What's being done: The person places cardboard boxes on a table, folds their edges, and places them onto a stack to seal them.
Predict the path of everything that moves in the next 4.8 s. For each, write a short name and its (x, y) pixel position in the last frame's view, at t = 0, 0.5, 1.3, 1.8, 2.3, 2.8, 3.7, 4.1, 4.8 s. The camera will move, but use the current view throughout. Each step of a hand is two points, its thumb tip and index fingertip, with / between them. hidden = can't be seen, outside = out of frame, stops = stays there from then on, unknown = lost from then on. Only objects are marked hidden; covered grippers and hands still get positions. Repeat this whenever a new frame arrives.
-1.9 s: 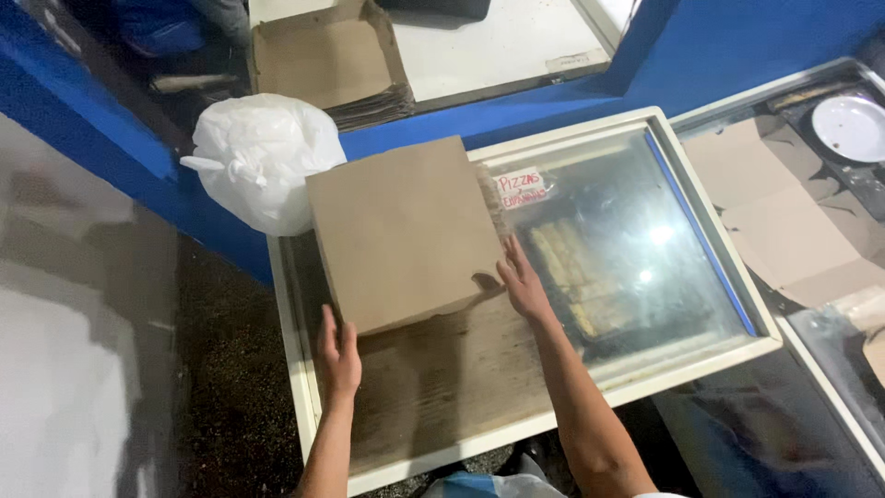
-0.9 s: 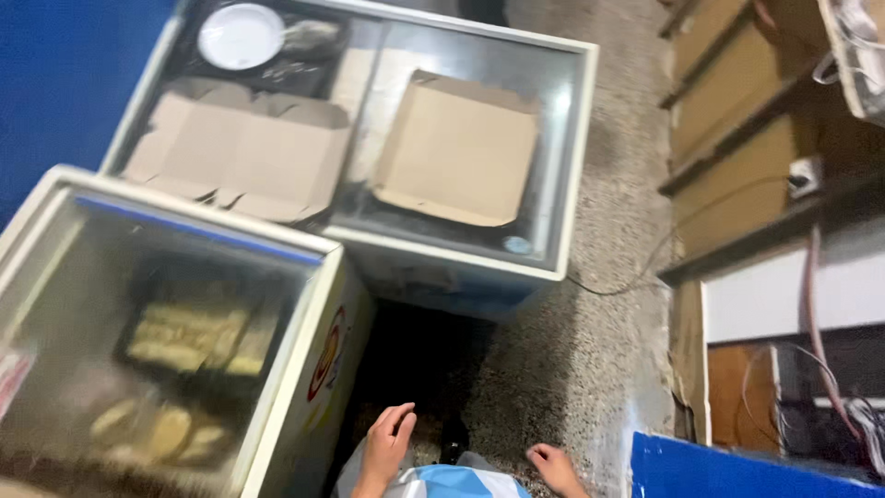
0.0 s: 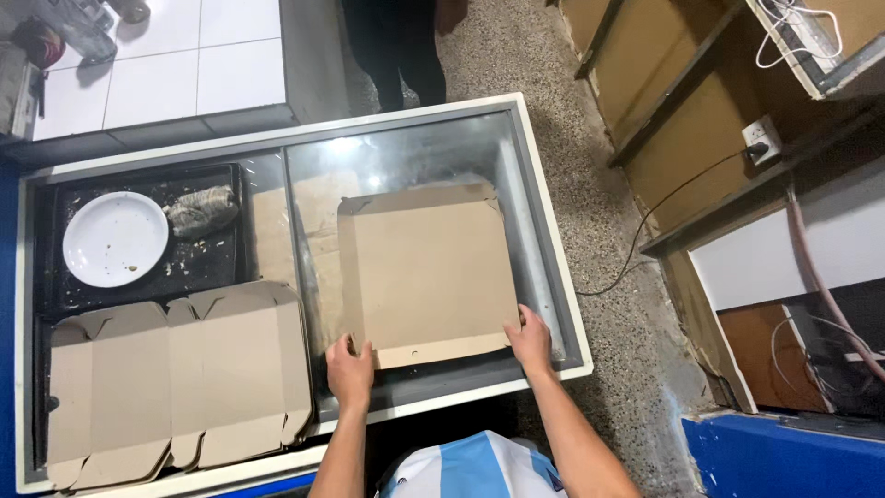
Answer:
brown cardboard pizza box tray: (426, 277) (432, 272) (316, 448) outside outside outside outside outside outside
left hand: (369, 344)/(349, 337) (365, 334)/(361, 333) outside outside outside outside outside outside outside
right hand: (506, 325)/(519, 307) (521, 306)/(521, 294) (447, 389)/(433, 385) outside outside outside outside outside outside

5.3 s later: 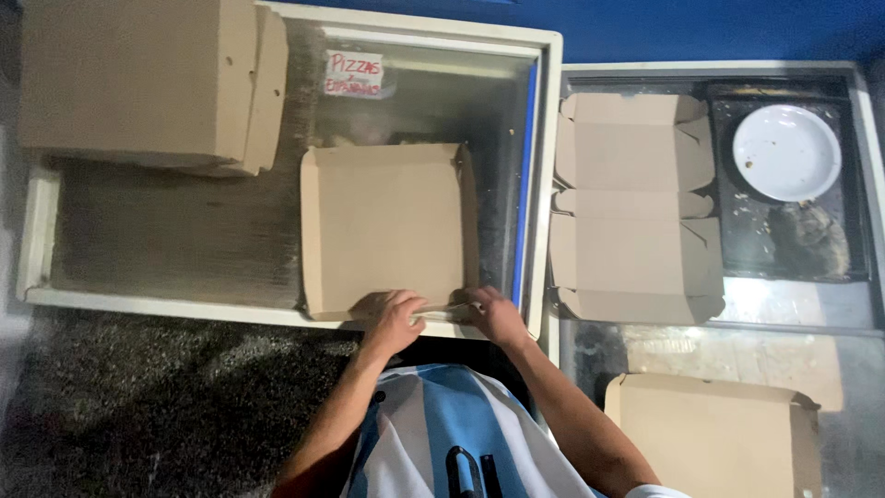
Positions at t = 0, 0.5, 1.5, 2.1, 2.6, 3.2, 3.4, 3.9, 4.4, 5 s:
brown cardboard pizza box tray: (389, 230) (396, 224) (406, 204) (408, 205) (408, 217) (424, 215) (427, 216) (417, 213) (413, 203) (416, 200)
left hand: (418, 319)/(426, 304) (337, 314)/(344, 303) (390, 298)/(383, 298) (376, 298)/(383, 286) (342, 273)/(349, 270) (377, 326)/(392, 303) (369, 311)/(375, 304) (404, 299)/(406, 296) (417, 295)/(425, 287) (416, 293)/(419, 280)
right hand: (465, 311)/(471, 304) (450, 306)/(449, 278) (388, 314)/(390, 312) (400, 319)/(406, 312) (467, 297)/(468, 287) (441, 296)/(440, 295) (444, 299)/(444, 293) (412, 325)/(414, 319) (417, 308)/(426, 311) (427, 308)/(434, 308)

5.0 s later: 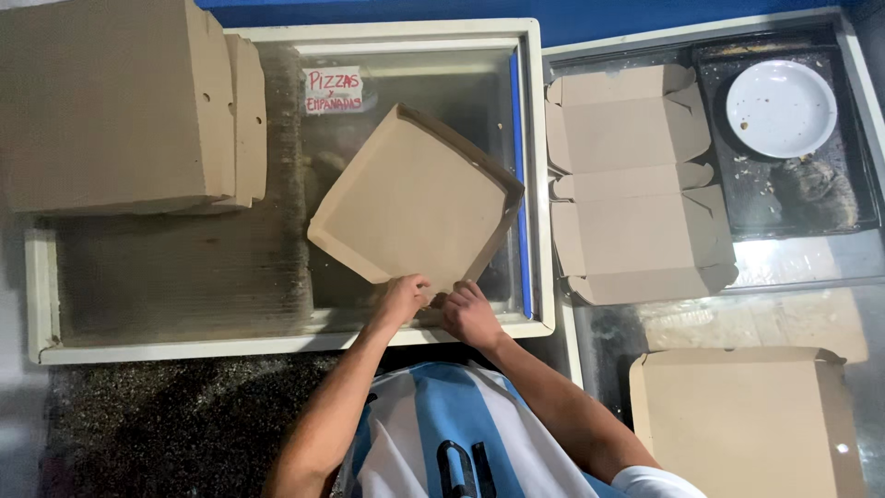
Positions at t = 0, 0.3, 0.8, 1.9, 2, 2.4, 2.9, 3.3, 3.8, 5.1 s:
brown cardboard pizza box tray: (415, 205) (416, 204) (417, 203) (401, 220) (402, 218) (404, 213) (404, 208) (398, 204) (388, 203) (332, 211)
left hand: (427, 298)/(428, 284) (434, 294)/(442, 282) (409, 299)/(412, 301) (360, 316)/(358, 312) (369, 313)/(364, 311) (380, 311)/(379, 300) (383, 292)/(377, 296) (392, 293)/(387, 298) (407, 297)/(401, 301) (265, 284)/(246, 267)
right hand: (441, 311)/(448, 310) (435, 310)/(442, 308) (439, 309)/(444, 309) (451, 305)/(444, 279) (421, 324)/(417, 298) (391, 319)/(393, 314) (400, 316)/(401, 313) (409, 308)/(414, 310) (414, 304)/(413, 301) (452, 254)/(448, 224)

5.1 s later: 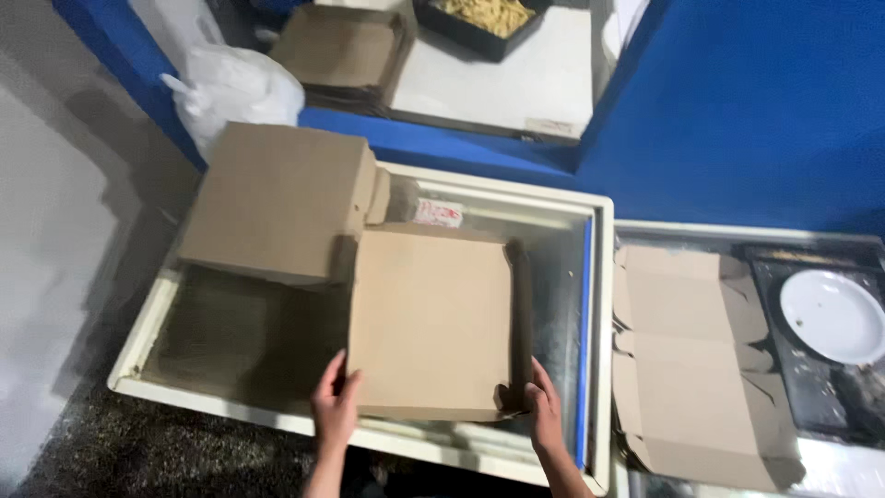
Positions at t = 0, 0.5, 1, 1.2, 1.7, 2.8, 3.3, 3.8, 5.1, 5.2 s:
brown cardboard pizza box tray: (437, 322) (291, 210) (286, 202) (286, 203) (279, 195) stops
brown cardboard pizza box tray with side notches: outside outside outside outside outside outside outside outside (500, 428) (484, 404)
left hand: (357, 372)/(343, 352) (196, 250)/(193, 233) (201, 230)/(197, 217) (191, 228)/(185, 212) (260, 352)/(266, 333) outside outside outside (404, 435)/(400, 417) (396, 417)/(395, 401)
right hand: (529, 386)/(526, 356) (358, 270)/(362, 248) (334, 249)/(349, 232) (341, 258)/(357, 243) (399, 418)/(391, 428) outside outside outside outside/(593, 480) (562, 490)/(577, 453)

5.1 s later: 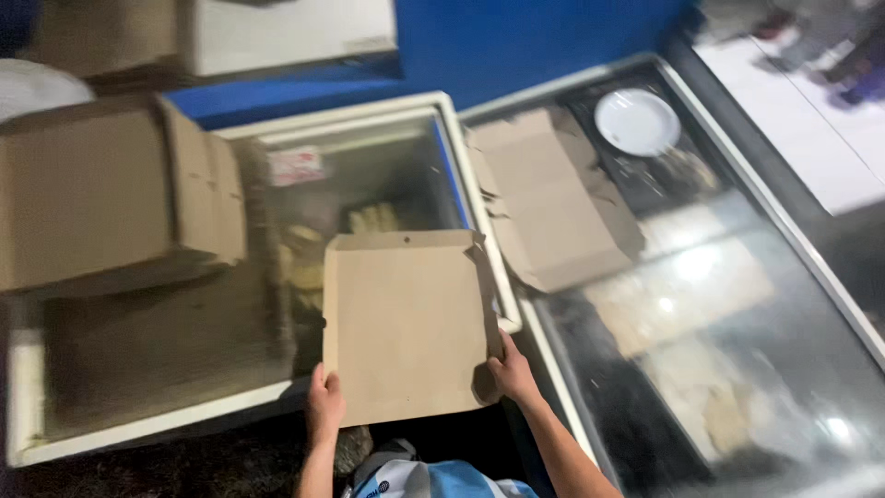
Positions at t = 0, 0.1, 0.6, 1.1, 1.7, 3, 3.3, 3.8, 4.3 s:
brown cardboard pizza box tray with side notches: (411, 325) (394, 315) (366, 274) (366, 279) (363, 274) (359, 269) (358, 269) (358, 268) (354, 276)
left hand: (332, 371)/(324, 360) (318, 361)/(314, 350) (348, 333)/(336, 305) (432, 338)/(425, 333) (436, 342)/(429, 331) (421, 330)/(418, 327) (418, 327)/(415, 334) (419, 327)/(409, 335) (422, 327)/(421, 331)
right hand: (495, 361)/(495, 327) (473, 345)/(478, 315) (440, 312)/(439, 280) (442, 318)/(432, 313) (446, 315)/(434, 313) (439, 319)/(439, 315) stops

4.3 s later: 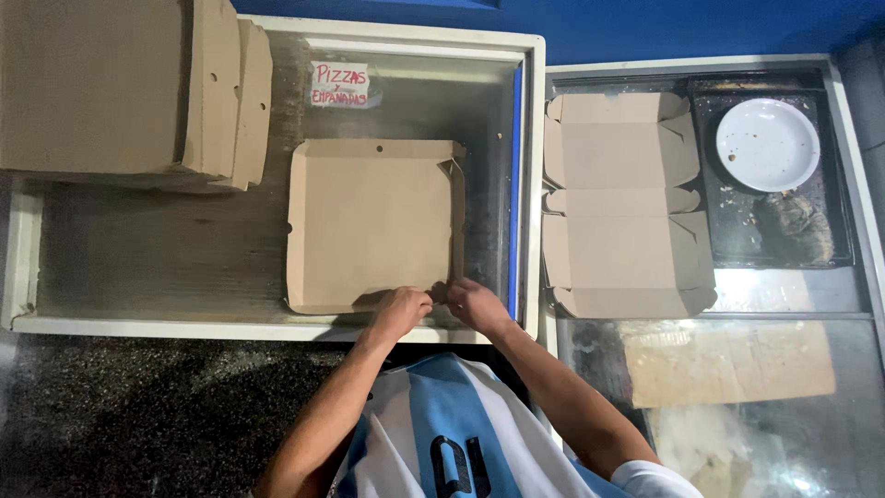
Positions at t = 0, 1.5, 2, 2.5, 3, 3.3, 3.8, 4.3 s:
brown cardboard pizza box tray with side notches: (375, 225) (406, 206) (405, 200) (401, 193) (384, 204) (384, 208) (387, 220) (403, 218)
left hand: (431, 306)/(429, 309) (423, 311)/(413, 314) (409, 307)/(403, 303) (414, 295)/(415, 295) (431, 295)/(424, 297) (432, 299)/(424, 300) (413, 307)/(413, 293) (415, 312)/(410, 308)
right hand: (450, 306)/(451, 301) (443, 312)/(445, 294) (444, 307)/(447, 303) (446, 298)/(450, 295) (444, 299)/(449, 298) (448, 300)/(450, 295) (461, 292)/(462, 287) (428, 308)/(432, 301)

